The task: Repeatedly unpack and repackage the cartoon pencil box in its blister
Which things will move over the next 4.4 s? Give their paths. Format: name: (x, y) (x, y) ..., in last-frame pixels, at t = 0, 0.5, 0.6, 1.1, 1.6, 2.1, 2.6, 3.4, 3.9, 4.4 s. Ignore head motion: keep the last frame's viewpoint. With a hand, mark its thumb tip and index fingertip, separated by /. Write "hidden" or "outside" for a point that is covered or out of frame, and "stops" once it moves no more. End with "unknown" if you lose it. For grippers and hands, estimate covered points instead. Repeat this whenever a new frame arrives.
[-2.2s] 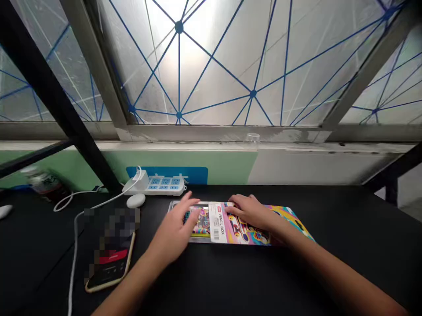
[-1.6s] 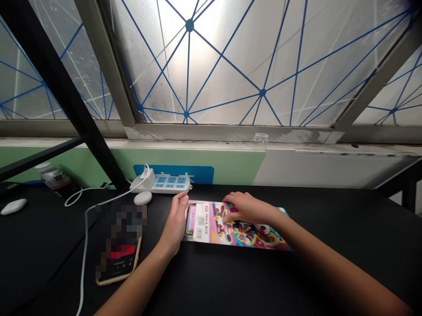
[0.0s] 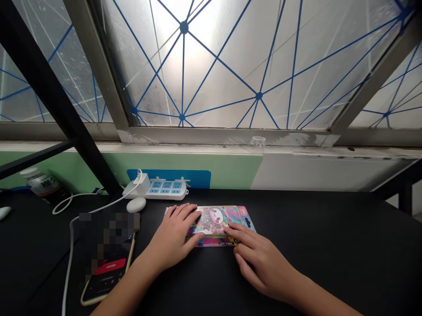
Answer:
cartoon pencil box with green interior: (208, 221) (208, 221) (208, 221) (210, 223) (215, 225) (227, 230) (220, 234) (206, 233) (198, 233) (203, 228)
colorful cartoon backing card: (211, 228) (211, 229) (211, 229) (213, 231) (220, 234) (227, 222) (217, 230) (233, 228) (253, 233) (272, 238)
clear plastic blister tray: (210, 224) (210, 224) (209, 224) (212, 228) (220, 233) (227, 240) (218, 246) (210, 244) (206, 242) (207, 238)
left hand: (201, 233)/(203, 216) (201, 234)/(203, 215) (201, 235)/(204, 215) (204, 235)/(199, 211) (206, 238)/(204, 210) (218, 251)/(215, 213) (210, 251)/(203, 233) (218, 258)/(204, 212) (214, 253)/(204, 211) (204, 244)/(201, 213)
right hand: (239, 257)/(232, 258) (247, 249)/(247, 258) (247, 248)/(248, 257) (252, 230)/(257, 241) (250, 218)/(252, 224) (257, 222)/(259, 208) (247, 243)/(244, 230) (259, 247)/(250, 230) (242, 260)/(230, 230) (241, 255)/(227, 227)

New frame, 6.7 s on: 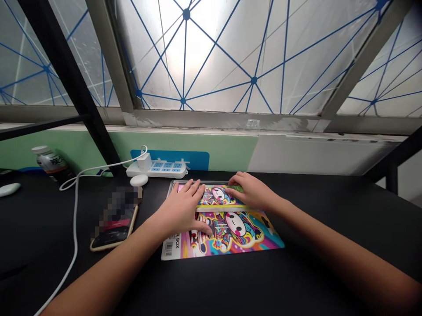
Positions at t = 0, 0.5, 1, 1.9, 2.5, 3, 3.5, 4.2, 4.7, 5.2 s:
cartoon pencil box with green interior: (212, 197) (211, 195) (209, 194) (224, 253) (227, 244) (227, 250) (219, 242) (219, 251) (217, 249) (220, 234)
left hand: (214, 233)/(206, 186) (207, 224)/(204, 187) (196, 195)/(192, 176) (180, 268)/(175, 223) (180, 268)/(177, 226) (181, 257)/(181, 238) (182, 259)/(171, 214) (161, 250)/(175, 223) (169, 248)/(171, 221) (175, 250)/(166, 214)
right hand: (226, 189)/(230, 189) (224, 199)/(224, 187) (225, 198)/(229, 187) (263, 283)/(250, 237) (286, 267)/(261, 230) (264, 233)/(264, 243) (222, 231)/(223, 225) (243, 280)/(241, 272) (274, 271)/(262, 231) (273, 260)/(267, 225)

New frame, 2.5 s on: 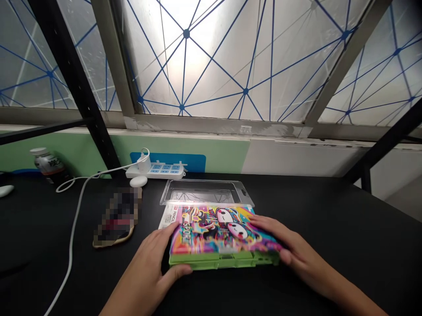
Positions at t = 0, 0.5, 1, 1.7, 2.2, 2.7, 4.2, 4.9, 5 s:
cartoon pencil box with green interior: (223, 237) (222, 241) (215, 235) (215, 239) (212, 241) (215, 227) (203, 192) (195, 197) (194, 197)
colorful cartoon backing card: (210, 219) (210, 219) (210, 219) (210, 219) (210, 219) (210, 219) (213, 219) (234, 222) (238, 227)
clear plastic blister tray: (206, 193) (206, 193) (206, 193) (206, 193) (206, 193) (206, 193) (206, 193) (200, 194) (198, 195)
left hand: (180, 259)/(177, 222) (182, 249)/(181, 234) (182, 251)/(172, 211) (164, 241)/(175, 220) (170, 241)/(171, 218) (176, 242)/(167, 211) (219, 190)/(213, 179) (206, 204)/(202, 187) (206, 204)/(202, 188)
right hand: (272, 253)/(253, 224) (255, 226)/(255, 236) (218, 225)/(219, 220) (236, 262)/(235, 255) (264, 259)/(254, 226) (263, 250)/(258, 220) (225, 252)/(211, 218) (240, 209)/(241, 206) (238, 207)/(242, 207)

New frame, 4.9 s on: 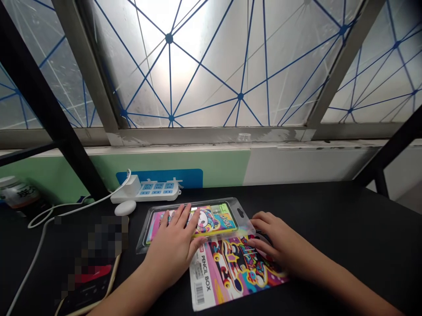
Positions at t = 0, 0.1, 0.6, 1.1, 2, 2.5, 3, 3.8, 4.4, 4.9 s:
cartoon pencil box with green interior: (193, 222) (191, 223) (187, 228) (187, 228) (187, 228) (187, 228) (195, 237) (217, 242) hidden hidden
colorful cartoon backing card: (243, 267) (248, 272) (247, 278) (271, 233) (291, 234) (293, 233) (292, 246) (271, 243) (222, 239) (227, 236)
clear plastic blister tray: (196, 224) (195, 225) (191, 230) (191, 230) (191, 230) (191, 230) (200, 240) (220, 244) hidden hidden
left hand: (205, 235)/(200, 211) (205, 236)/(199, 211) (203, 240)/(196, 213) (197, 229)/(197, 216) (198, 236)/(201, 219) (200, 238)/(203, 220) (198, 229)/(200, 213) (181, 218)/(190, 211) (177, 216)/(185, 206) (177, 213)/(178, 200)
right hand: (248, 239)/(248, 232) (244, 235)/(249, 232) (255, 257)/(271, 265) (262, 214)/(268, 220) (247, 211)/(243, 213) (251, 209)/(249, 211) (245, 215)/(245, 221) (240, 216)/(236, 206) (205, 216)/(203, 201) (250, 208)/(244, 203)

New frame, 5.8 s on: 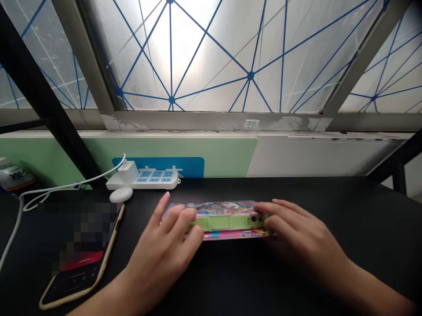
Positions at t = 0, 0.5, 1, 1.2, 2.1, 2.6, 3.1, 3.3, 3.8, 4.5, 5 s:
cartoon pencil box with green interior: (218, 219) (214, 222) (213, 223) (215, 227) (218, 225) hidden hidden hidden hidden (219, 221) (199, 213)
colorful cartoon backing card: (219, 230) (216, 233) (216, 232) (219, 232) (216, 213) (218, 219) (223, 220) (238, 223) (256, 222) (285, 223) (294, 210)
clear plastic blister tray: (219, 220) (216, 226) (216, 225) (219, 229) (218, 224) (221, 224) (224, 224) (225, 224) (221, 222) (220, 222) (202, 214)
left hand: (191, 228)/(194, 235) (207, 240)/(204, 210) (200, 242)/(200, 212) (202, 243)/(204, 215) (213, 243)/(218, 220) (203, 240)/(211, 229) (207, 242)/(202, 208) (210, 246)/(207, 212) (208, 244)/(206, 209) (209, 244)/(203, 214) (188, 218)/(175, 212)
right hand: (262, 230)/(264, 232) (249, 252)/(236, 226) (249, 234)/(247, 195) (254, 245)/(246, 202) (261, 230)/(257, 212) (249, 242)/(237, 227) (255, 270)/(235, 228) (273, 259)/(252, 234) (258, 266)/(239, 223) (253, 249)/(234, 219) (278, 220)/(248, 207)

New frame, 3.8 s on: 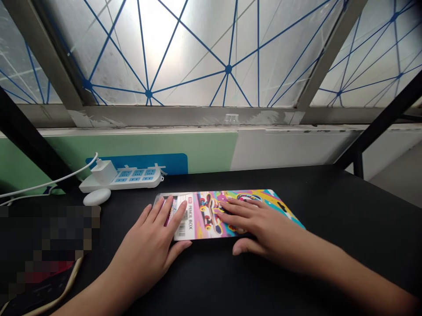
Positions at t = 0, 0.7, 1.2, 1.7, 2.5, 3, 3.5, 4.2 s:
cartoon pencil box with green interior: hidden (200, 215) (179, 209) (187, 200) (191, 200) (188, 202) (191, 200) (191, 199)
colorful cartoon backing card: (236, 213) (261, 212) (270, 199) (257, 259) (209, 245) (207, 249) stops
clear plastic blister tray: (201, 216) (199, 216) (179, 211) (188, 202) (193, 201) stops
left hand: (188, 239)/(187, 205) (188, 238)/(183, 210) (166, 216)/(155, 210) (172, 217)/(168, 202) (175, 219)/(172, 197) (184, 239)/(172, 198) (177, 235)/(172, 197) (180, 234)/(174, 194)
right hand: (233, 254)/(217, 216) (230, 239)/(213, 212) (254, 209)/(227, 200) (219, 291)/(190, 269) (161, 286)/(151, 255) (203, 201)/(201, 203) (213, 196)/(212, 184) (215, 204)/(217, 185)

